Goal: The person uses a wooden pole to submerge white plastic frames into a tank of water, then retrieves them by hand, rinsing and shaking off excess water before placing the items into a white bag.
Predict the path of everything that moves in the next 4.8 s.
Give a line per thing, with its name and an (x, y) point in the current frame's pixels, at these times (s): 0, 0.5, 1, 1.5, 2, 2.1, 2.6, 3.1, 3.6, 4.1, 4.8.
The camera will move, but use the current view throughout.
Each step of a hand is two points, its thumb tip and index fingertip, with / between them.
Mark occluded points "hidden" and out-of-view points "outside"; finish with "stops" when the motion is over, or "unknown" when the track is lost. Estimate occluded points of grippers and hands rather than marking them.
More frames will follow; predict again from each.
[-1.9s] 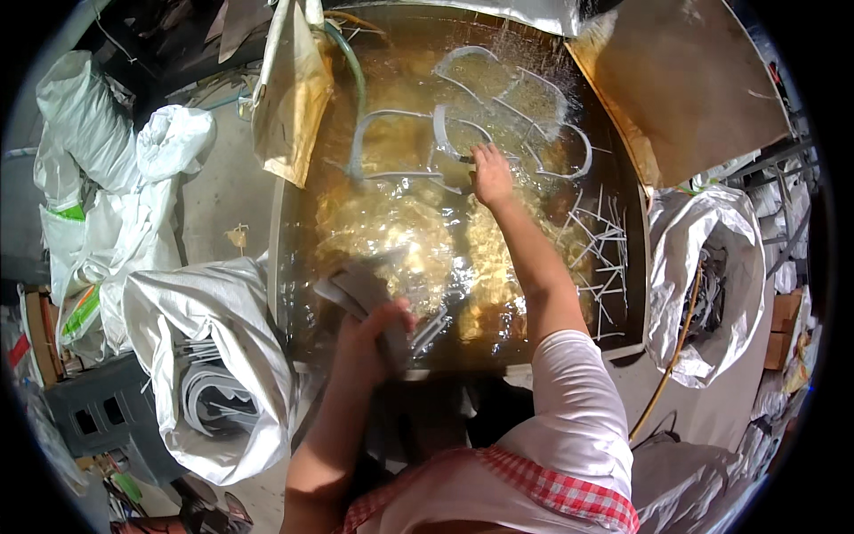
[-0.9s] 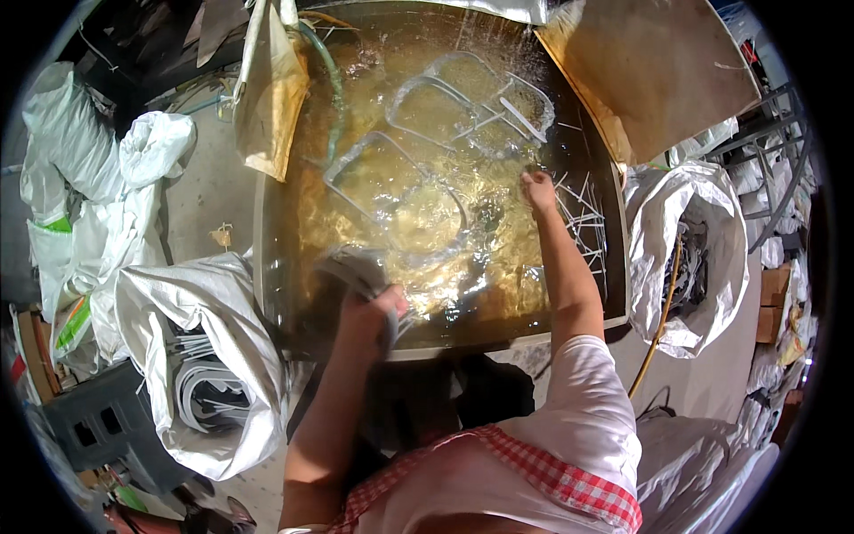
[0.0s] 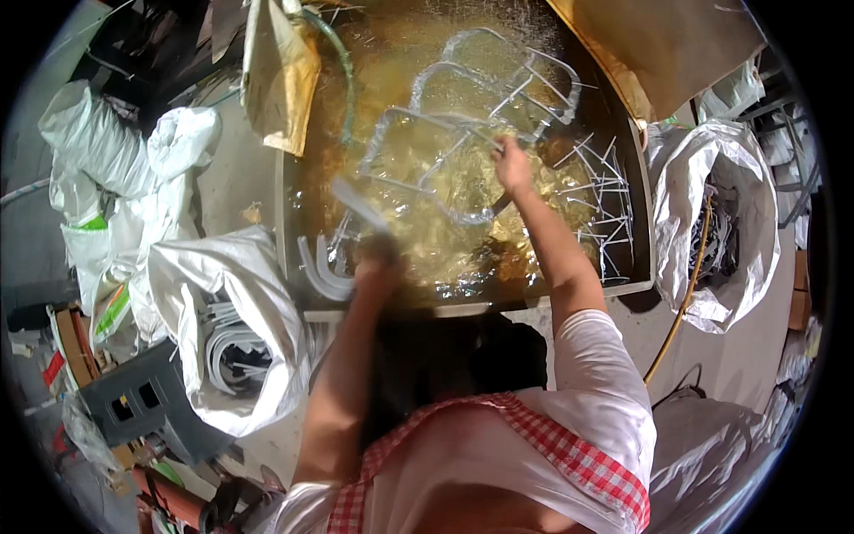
bundle of curved grey plastic handles: (340, 254) (330, 221) (323, 217) (354, 239) (369, 243) (370, 237) (373, 253) stops
grey plastic frame: (438, 163) (506, 220) stops
thin grey plastic runner: hidden (398, 181) (464, 172) (725, 222) hidden hidden hidden hidden hidden hidden hidden
bunch of thin plastic sticks: (603, 220) (603, 220) (603, 220) (603, 220) (603, 220) (613, 214) (611, 227) (649, 237) (698, 196) hidden hidden
left hand: (408, 256)/(384, 240) (355, 255)/(363, 221) (356, 271)/(362, 235) (392, 258)/(385, 240) (410, 266)/(376, 230) (413, 258)/(386, 222) (444, 273)/(439, 241) (464, 279)/(467, 255) (465, 288)/(464, 256) (450, 298)/(453, 265) (442, 309)/(446, 274)
right hand: (494, 160)/(501, 142) (415, 201)/(420, 143) (484, 182)/(490, 175) (718, 230)/(745, 222) (579, 256)/(597, 213) (582, 244)/(594, 207) (592, 236)/(598, 225) (635, 230)/(640, 225) (661, 200)/(677, 183) (589, 186)/(592, 151) (586, 167)/(586, 160)

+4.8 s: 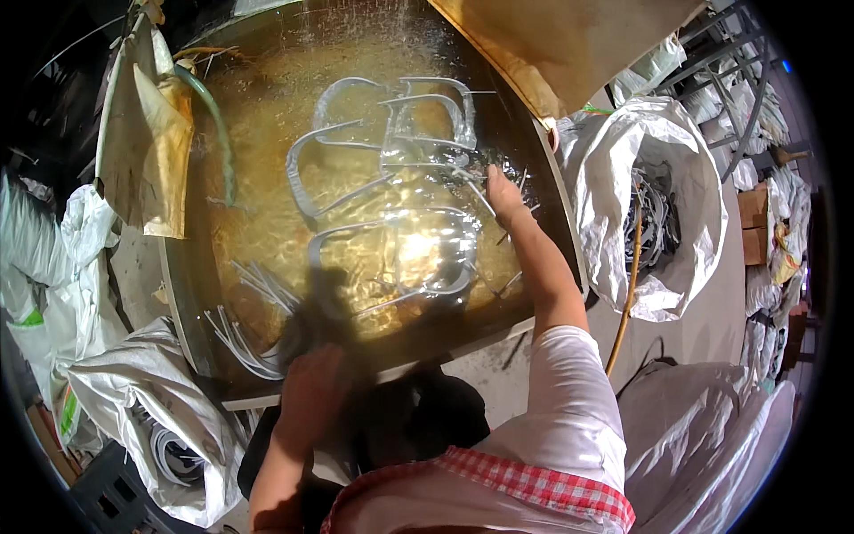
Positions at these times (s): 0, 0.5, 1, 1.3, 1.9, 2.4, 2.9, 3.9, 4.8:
bunch of thin plastic sticks: (491, 187) (563, 202) hidden hidden hidden hidden hidden hidden hidden
left hand: (346, 386)/(340, 351) (354, 375)/(345, 343) (361, 372)/(351, 341) (361, 379)/(352, 349) (357, 379)/(351, 351) (364, 377)/(359, 350) (341, 378)/(344, 357) (346, 382)/(348, 362) (312, 382)/(303, 352)
right hand: (490, 183)/(489, 175) (560, 186)/(565, 176) (576, 220)/(577, 199) (502, 231)/(505, 222) (507, 274)/(509, 265) (512, 277)/(513, 255) (417, 315)/(416, 307) (397, 295)/(396, 278) (275, 300)/(289, 264)

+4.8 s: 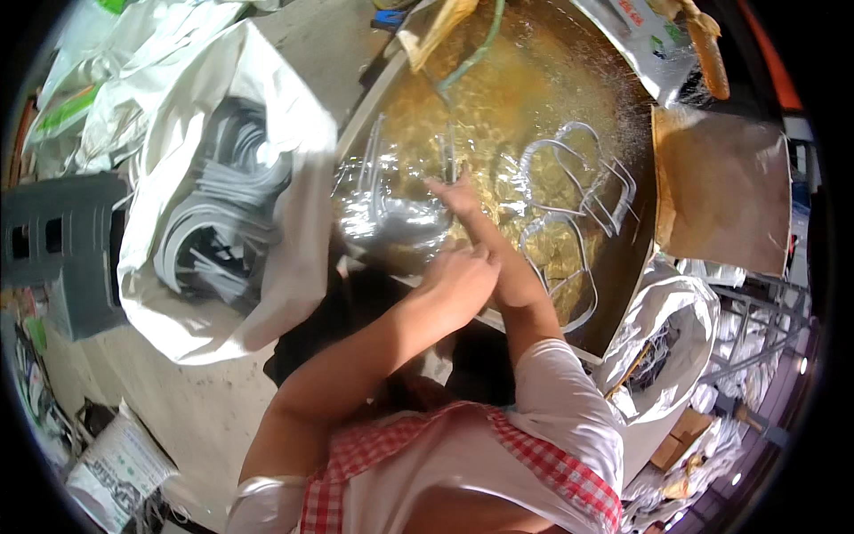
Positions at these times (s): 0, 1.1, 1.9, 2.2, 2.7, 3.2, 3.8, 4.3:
bundle of curved grey plastic handles: (398, 194) (382, 184) (580, 131) (585, 131) (582, 144) (205, 208) (247, 173) (236, 176)
left hand: (477, 281)/(489, 254) (478, 265)/(489, 239) (506, 209)/(500, 166) (504, 198)/(459, 115) (523, 182)/(504, 132) (213, 251)/(208, 252) (230, 144)/(194, 174) (230, 160)/(193, 141)
right hand: (425, 188)/(451, 173) (434, 203)/(426, 193) (582, 177)/(584, 162) (610, 202)/(614, 164) (589, 190)/(587, 182) (308, 118)/(340, 83) (333, 145)/(355, 98) (492, 229)/(503, 209)

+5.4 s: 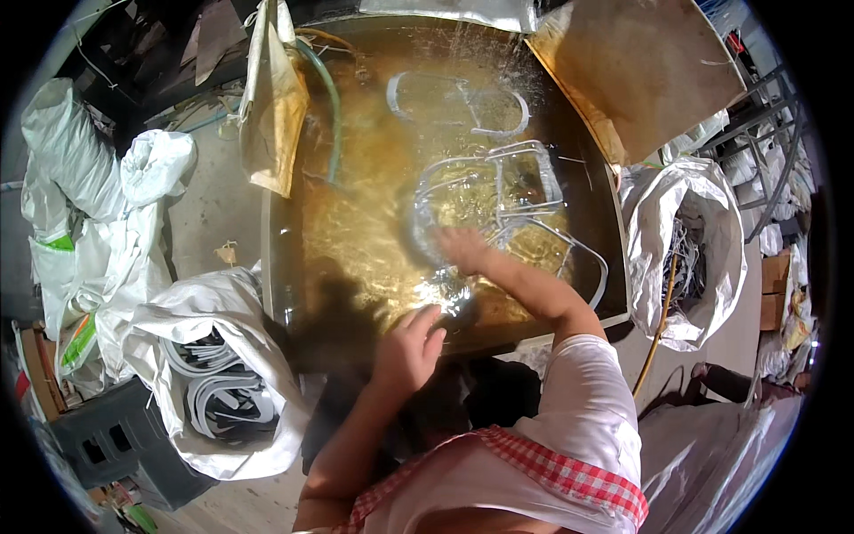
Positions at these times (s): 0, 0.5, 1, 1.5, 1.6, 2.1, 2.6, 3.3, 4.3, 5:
grey plastic frame: (550, 260) (550, 260) (550, 260) (550, 260) (550, 260) (550, 260) (550, 260) (550, 260) (550, 285) (547, 283)
grey plastic frame: (478, 207) (372, 304) stops
grey plastic frame: (491, 176) (458, 202) (393, 316) stops
grey plastic frame: (458, 103) (458, 103) (458, 103) (424, 107) (433, 85) (423, 147) (410, 234) (410, 256) (431, 285) (431, 285)
left hand: (441, 333)/(438, 309) (424, 337)/(419, 314) (409, 357)/(404, 328) (434, 348)/(432, 319) (439, 349)/(439, 321) (398, 321)/(366, 282) (396, 321)/(379, 289) (383, 320)/(366, 291) (403, 328)/(390, 297) (437, 328)/(431, 299)
right hand: (451, 273)/(435, 228) (399, 196)/(401, 177) (436, 150)/(437, 126) (439, 148)/(439, 134) (455, 129)/(456, 112) (550, 172)/(540, 157) (473, 256)/(479, 244) (407, 319)/(408, 294) (511, 319)/(515, 311) (525, 323)/(526, 314)

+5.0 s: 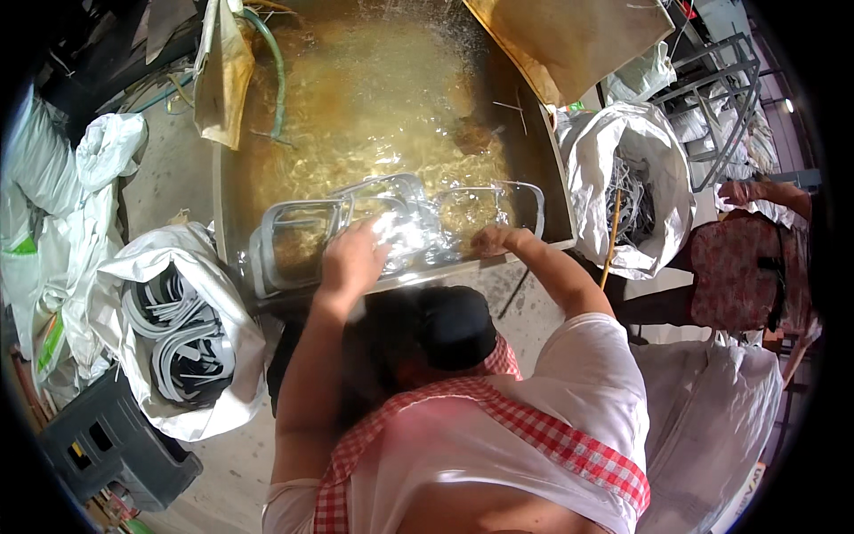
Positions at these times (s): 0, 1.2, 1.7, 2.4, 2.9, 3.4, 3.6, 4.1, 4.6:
grey plastic frame: (491, 214) (426, 212) (416, 157) (370, 171) (359, 186) (327, 190) (351, 186) (340, 219) (340, 219)
left hand: (384, 246)/(377, 219) (383, 211)/(384, 206) (379, 210)/(387, 201) (300, 182)/(324, 167) (287, 201)/(314, 180) (359, 223)/(358, 196) (366, 244)/(381, 226) (319, 259)/(327, 230) (205, 349)/(190, 325)
right hand: (474, 255)/(474, 248) (477, 196)/(498, 194) (478, 178)/(472, 178) (392, 247)/(376, 239) (417, 162)/(406, 165) (603, 176)/(616, 164) (602, 208)/(618, 192) (511, 275)/(515, 255) (498, 315)/(501, 300)

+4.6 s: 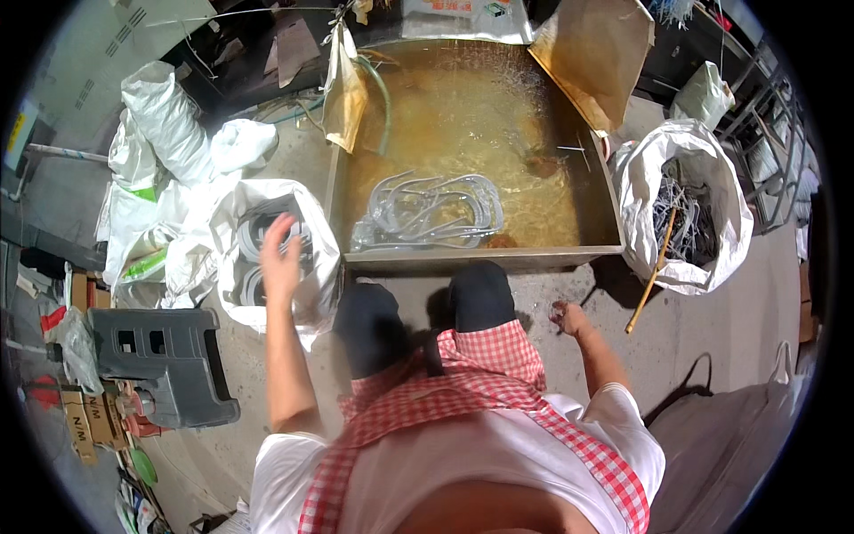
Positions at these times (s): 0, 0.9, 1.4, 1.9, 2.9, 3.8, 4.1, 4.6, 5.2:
green hose: (384, 100) (384, 100) (384, 100) (384, 100) (384, 100) (392, 119) stops
left hand: (298, 240)/(294, 221) (247, 310)/(239, 298) (264, 308)/(257, 295) (392, 258)/(394, 240) (388, 169)/(383, 170) (383, 159)/(374, 158) (384, 162)/(377, 160) (378, 159)/(373, 159) (372, 168)/(367, 168)
right hand: (551, 317)/(557, 305) (548, 335)/(553, 329) (606, 280)/(606, 275) (550, 283)/(553, 276) (565, 244)/(568, 243) stops

